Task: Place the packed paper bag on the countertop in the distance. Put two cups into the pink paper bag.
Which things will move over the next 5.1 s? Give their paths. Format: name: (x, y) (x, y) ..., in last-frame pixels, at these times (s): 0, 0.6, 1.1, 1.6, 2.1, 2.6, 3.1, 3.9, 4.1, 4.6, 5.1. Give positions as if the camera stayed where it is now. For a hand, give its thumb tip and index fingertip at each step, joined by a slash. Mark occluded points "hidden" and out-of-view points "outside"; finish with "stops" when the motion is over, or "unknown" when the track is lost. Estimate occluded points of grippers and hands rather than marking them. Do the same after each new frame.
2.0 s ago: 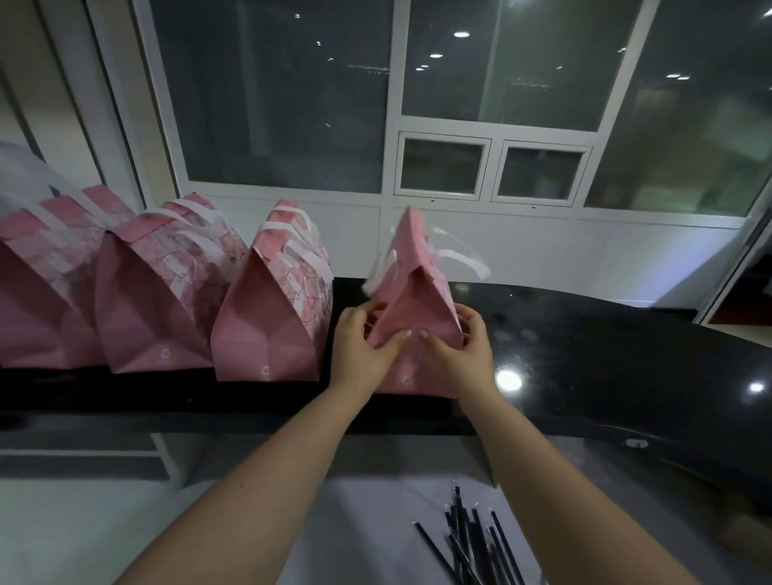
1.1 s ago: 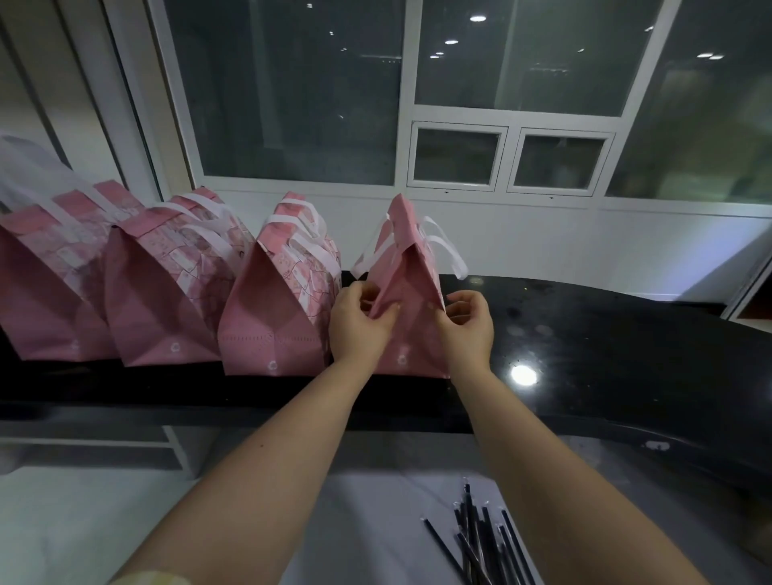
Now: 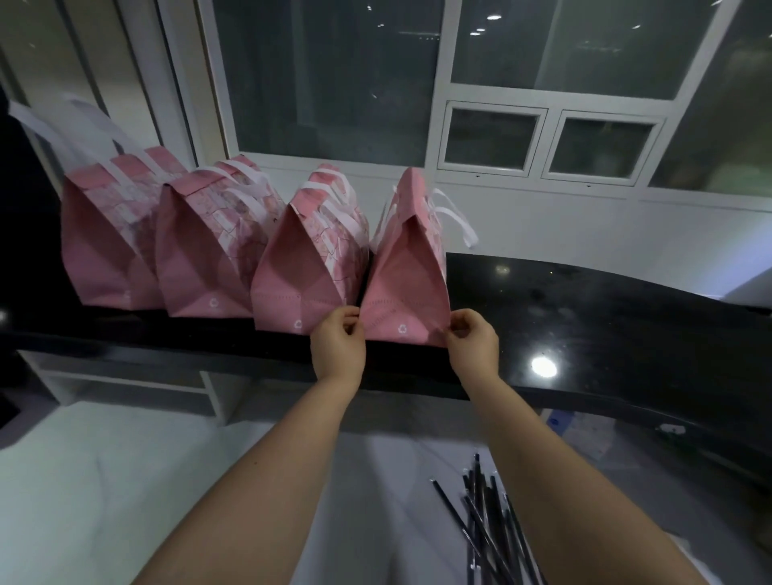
pink paper bag: (407, 270) (357, 309) (357, 309) hidden hidden hidden hidden hidden hidden hidden hidden
left hand: (356, 324)/(359, 312) (393, 355)/(402, 329) outside unknown
right hand: (446, 328)/(442, 322) (451, 375)/(443, 357) unknown

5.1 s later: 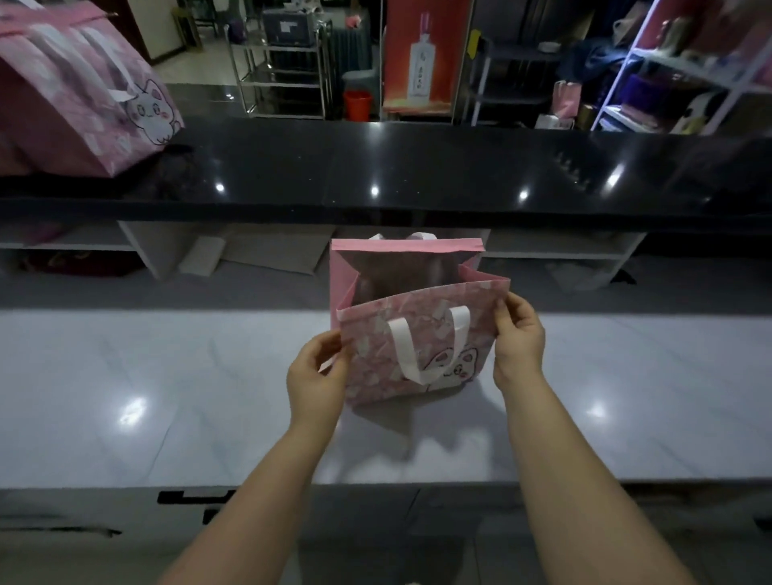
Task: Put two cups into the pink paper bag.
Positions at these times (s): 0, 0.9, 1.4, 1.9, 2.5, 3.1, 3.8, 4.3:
pink paper bag with cat print: (416, 328) outside outside outside outside outside outside outside
left hand: (352, 346)/(348, 334) (747, 407)/(762, 407) outside outside outside outside outside outside
right hand: (497, 298)/(494, 293) outside outside outside outside outside outside outside

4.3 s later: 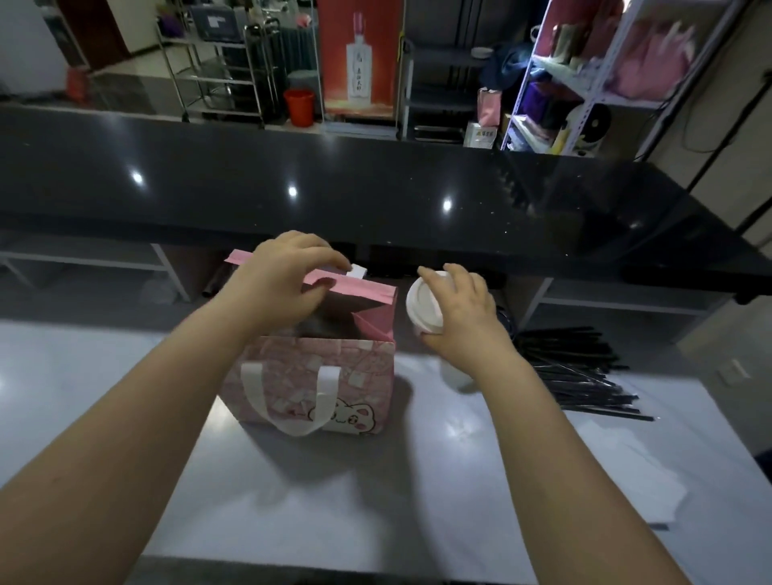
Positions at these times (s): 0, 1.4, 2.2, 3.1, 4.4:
pink paper bag with cat print: (314, 362) (306, 382) (315, 379) (315, 379) (323, 369)
white cup with white lid: (428, 308) (198, 351) (71, 334) stops
white cup with black lid: (491, 334) (491, 334) (491, 334) (479, 337) (331, 293)
left hand: (328, 283)/(346, 268) (232, 405)/(270, 277) (239, 305)/(253, 275) (468, 297)/(484, 287) (276, 320)/(283, 310)
right hand: (421, 329)/(424, 267) (274, 365)/(284, 312) (261, 352)/(259, 317) (478, 334)/(482, 298) (294, 293)/(282, 223)

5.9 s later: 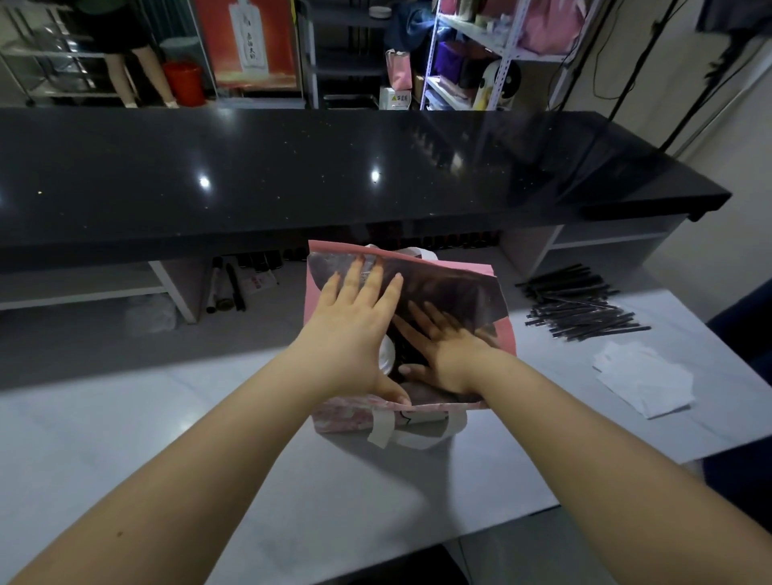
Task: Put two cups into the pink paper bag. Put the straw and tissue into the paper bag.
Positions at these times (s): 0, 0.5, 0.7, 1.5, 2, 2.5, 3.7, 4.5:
wrapped black straws: hidden hidden hidden hidden hidden hidden (563, 287) (582, 283)
left hand: (413, 395)/(399, 264) (423, 297)/(426, 244) (509, 301)/(505, 263) (663, 427)/(647, 406) (582, 332)/(572, 318) (574, 320)/(567, 307) (577, 325)/(564, 307) (588, 309)/(574, 291)
right hand: (402, 365)/(394, 312) (456, 308)/(428, 282) (541, 309)/(521, 287) (709, 429)/(691, 409) (626, 340)/(614, 329) (585, 307)/(577, 295) (581, 293)/(582, 295) (596, 291)/(599, 291)

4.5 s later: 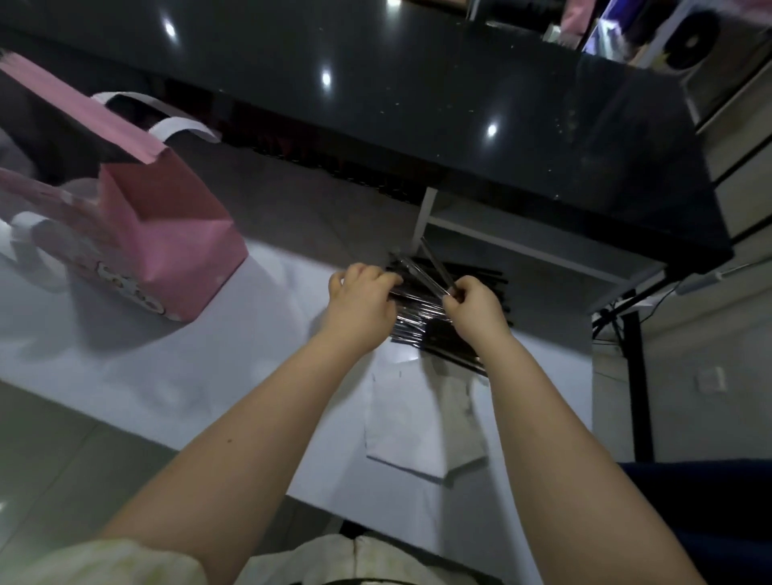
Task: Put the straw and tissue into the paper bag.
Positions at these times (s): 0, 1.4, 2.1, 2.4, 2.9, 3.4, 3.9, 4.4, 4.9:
pink paper bag with cat print: (115, 211) (115, 211) (115, 211) (125, 230) (166, 232) (172, 229) stops
wrapped black straws: (432, 276) (232, 318) outside outside (90, 136) hidden hidden hidden hidden
left hand: (388, 298)/(397, 274) (162, 348)/(175, 310) outside outside/(4, 91) outside/(19, 55) outside/(30, 66) (168, 265)/(212, 241) (373, 391)/(392, 376) (380, 395)/(394, 375)
right hand: (445, 295)/(448, 296) (223, 318)/(206, 323) outside outside (114, 149)/(114, 139) (33, 121)/(34, 100) (209, 323)/(215, 292) (431, 448)/(438, 426) (436, 411)/(450, 405)

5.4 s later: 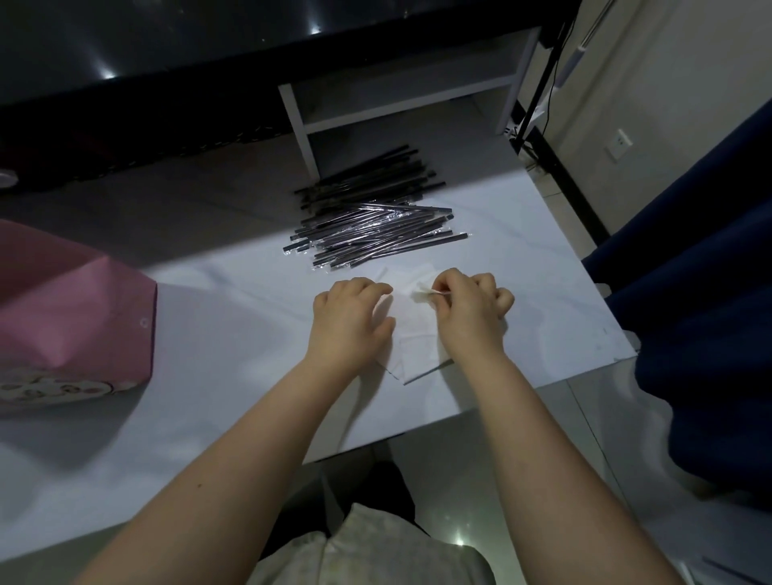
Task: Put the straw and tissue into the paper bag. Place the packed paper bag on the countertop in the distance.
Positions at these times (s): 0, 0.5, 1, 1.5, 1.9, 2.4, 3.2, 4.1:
pink paper bag with cat print: (66, 316) (66, 316) (66, 316) (66, 316) (40, 324) outside outside outside
white tissue: (416, 308) (402, 306) (358, 255) outside outside outside hidden hidden
left hand: (388, 314)/(387, 286) (374, 312)/(373, 282) (276, 258)/(277, 211) outside outside outside outside outside
right hand: (431, 291)/(433, 292) (414, 315)/(427, 316) (364, 246)/(369, 242) outside outside outside outside outside

